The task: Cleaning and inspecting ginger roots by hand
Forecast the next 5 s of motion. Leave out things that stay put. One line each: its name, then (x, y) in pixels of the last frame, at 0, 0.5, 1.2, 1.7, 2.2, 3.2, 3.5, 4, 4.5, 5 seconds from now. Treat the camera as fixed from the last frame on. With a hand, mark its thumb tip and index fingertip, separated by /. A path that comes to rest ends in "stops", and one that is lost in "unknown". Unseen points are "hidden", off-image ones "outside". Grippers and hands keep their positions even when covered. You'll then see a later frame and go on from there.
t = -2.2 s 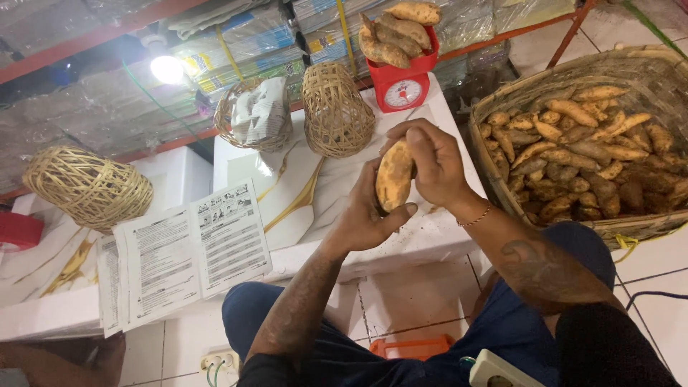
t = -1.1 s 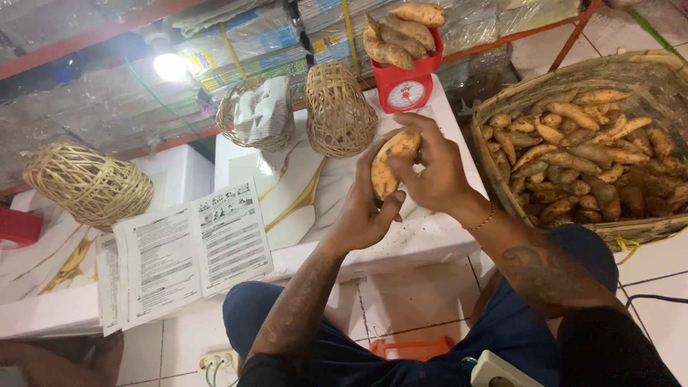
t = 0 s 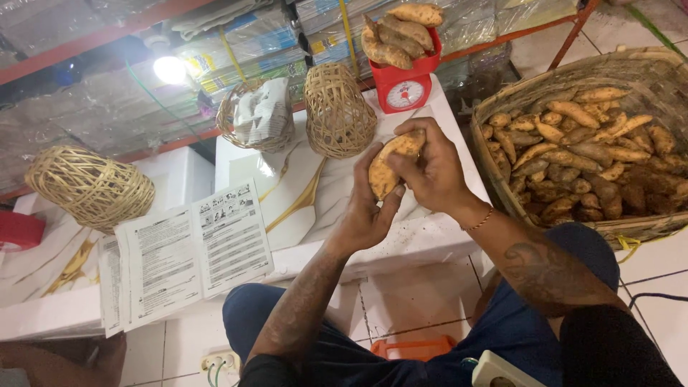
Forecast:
orange-tan root tuber: (391, 162) (390, 173) (398, 169) (398, 163) (394, 169) (397, 178) (397, 182) (398, 165) (375, 158) (353, 171)
left hand: (394, 188)/(373, 144) (368, 165)/(393, 172) (401, 183)/(399, 162) (393, 180)/(397, 168) (371, 170)/(384, 194) (371, 172)/(399, 194) (371, 169)/(402, 198) (373, 171)/(386, 199) (377, 170)/(364, 156) (335, 156)/(335, 140)
right hand: (393, 154)/(397, 130) (405, 145)/(387, 144) (407, 130)/(394, 139) (406, 133)/(390, 131) (385, 159)/(386, 141) (417, 136)/(390, 152) (414, 136)/(392, 153) (390, 154)/(393, 135) (396, 149)/(381, 132) (373, 197)/(357, 159)

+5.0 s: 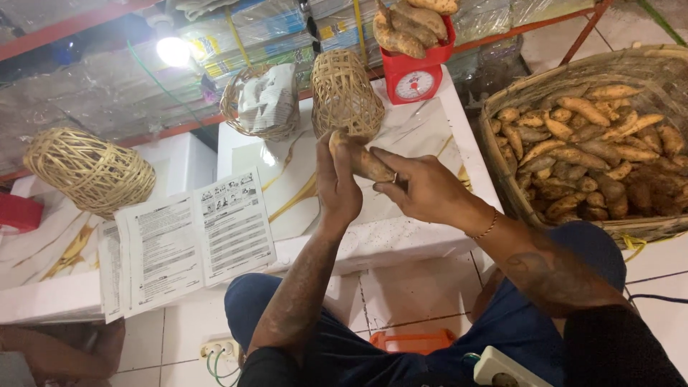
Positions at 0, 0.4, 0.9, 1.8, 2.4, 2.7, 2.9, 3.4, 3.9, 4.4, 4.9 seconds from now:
orange-tan root tuber: (362, 159) (372, 156) (367, 157) (368, 151) (380, 159) (386, 168) (390, 175) (375, 164) (379, 172) (380, 172) (393, 171)
left hand: (345, 143)/(345, 126) (347, 142)/(354, 126) (365, 151)/(346, 114) (374, 151)/(367, 125) (380, 153)/(392, 136) (397, 177)/(398, 153) (406, 180)/(403, 154) (389, 166)/(385, 150) (386, 169)/(391, 152) (376, 168)/(384, 137) (403, 191)/(377, 142)
right hand: (382, 187)/(367, 147) (386, 178)/(374, 138) (382, 187)/(377, 133) (379, 189)/(376, 130) (397, 155)/(385, 131) (393, 162)/(376, 135) (393, 163)/(378, 159) (385, 167)/(371, 138) (381, 184)/(368, 138) (371, 181)/(364, 138) (402, 148)/(386, 156)

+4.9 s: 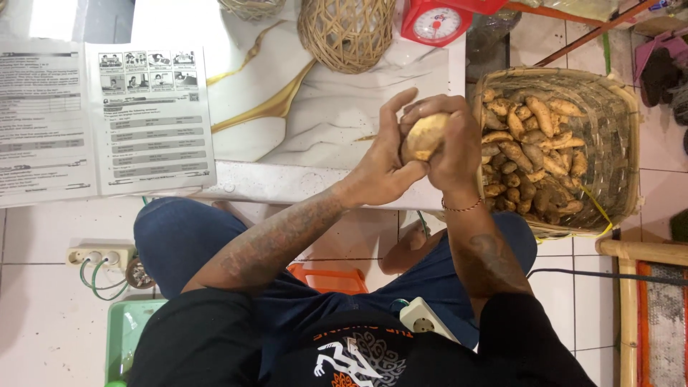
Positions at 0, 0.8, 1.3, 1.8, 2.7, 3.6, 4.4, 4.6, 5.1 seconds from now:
orange-tan root tuber: (425, 137) (422, 144) (428, 146) (424, 141) (423, 126) (413, 141) (412, 149) (413, 151) (409, 143)
left hand: (421, 161)/(414, 92) (419, 161)/(432, 123) (431, 158)/(433, 126) (428, 145)/(422, 120) (424, 139)/(428, 103) (404, 138)/(401, 129) (408, 154)/(401, 141) (408, 156)/(401, 142) (404, 145)/(400, 133)
right hand: (461, 119)/(423, 116) (449, 129)/(451, 131) (444, 148)/(443, 118) (448, 131)/(435, 119) (437, 129)/(436, 101) (443, 135)/(412, 118) (440, 148)/(420, 132) (436, 150)/(420, 134) (440, 125)/(420, 127)

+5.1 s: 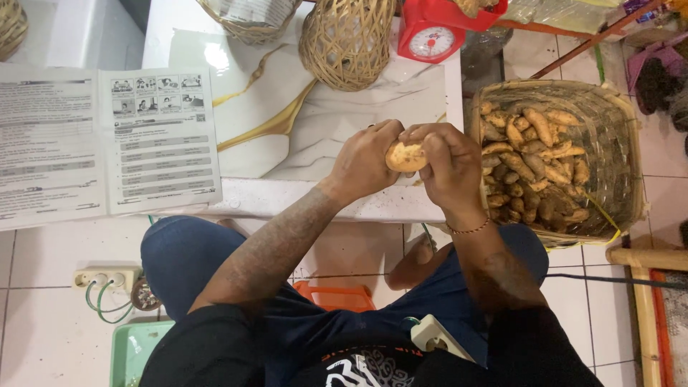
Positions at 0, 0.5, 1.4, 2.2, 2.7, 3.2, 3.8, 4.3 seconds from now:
orange-tan root tuber: (407, 156) (410, 154) (418, 134) (411, 147) (406, 146) (409, 146) (414, 151) (423, 149)
left hand: (403, 158)/(398, 146) (398, 157)/(394, 146) (402, 123)/(418, 135) (405, 110)/(426, 130) (389, 108)/(406, 153) (393, 115)/(411, 154) (423, 152)/(434, 138) (426, 135)/(420, 173)
right hand: (436, 136)/(418, 140) (434, 134)/(413, 135) (436, 133)/(426, 106) (419, 150)/(416, 131) (406, 155)/(408, 124) (414, 146)/(419, 115) (449, 122)/(419, 110) (432, 146)/(426, 109)

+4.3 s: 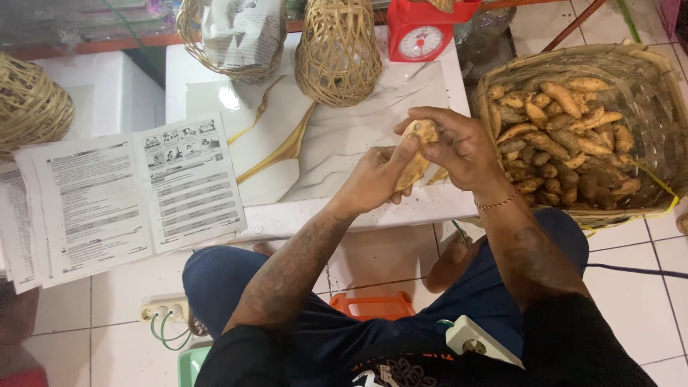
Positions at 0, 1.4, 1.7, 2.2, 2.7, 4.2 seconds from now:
orange-tan root tuber: (415, 152) (485, 175) (511, 184) (519, 158) (519, 164) (530, 151)
left hand: (414, 138)/(418, 175) (490, 191)/(474, 189) (501, 207)/(499, 159) (501, 186)/(499, 158) (503, 180)/(496, 159) (529, 199)/(527, 134)
right hand: (422, 148)/(410, 113) (511, 145)/(476, 152) (549, 136)/(512, 152) (575, 103)/(523, 129) (587, 113)/(520, 144) (547, 141)/(535, 100)

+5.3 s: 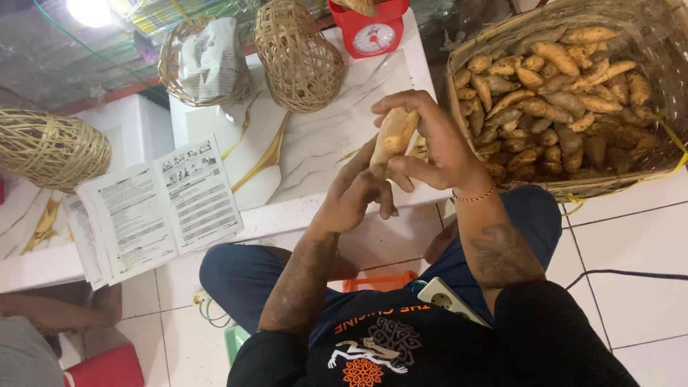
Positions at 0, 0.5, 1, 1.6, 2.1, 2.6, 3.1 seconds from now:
orange-tan root tuber: (393, 139) (399, 129) (405, 135) (409, 157) (399, 140) (400, 148) (391, 135)
left hand: (384, 168)/(391, 130) (384, 153)/(395, 138) (383, 149)/(397, 139) (411, 182)/(409, 162) (368, 140)/(394, 183) (403, 171)/(412, 178) (402, 165)/(396, 183)
right hand: (399, 128)/(392, 107) (385, 132)/(405, 77) (399, 125)/(399, 103) (413, 108)/(396, 135) (380, 146)/(393, 123) (389, 140)/(380, 115) (399, 153)/(371, 110)

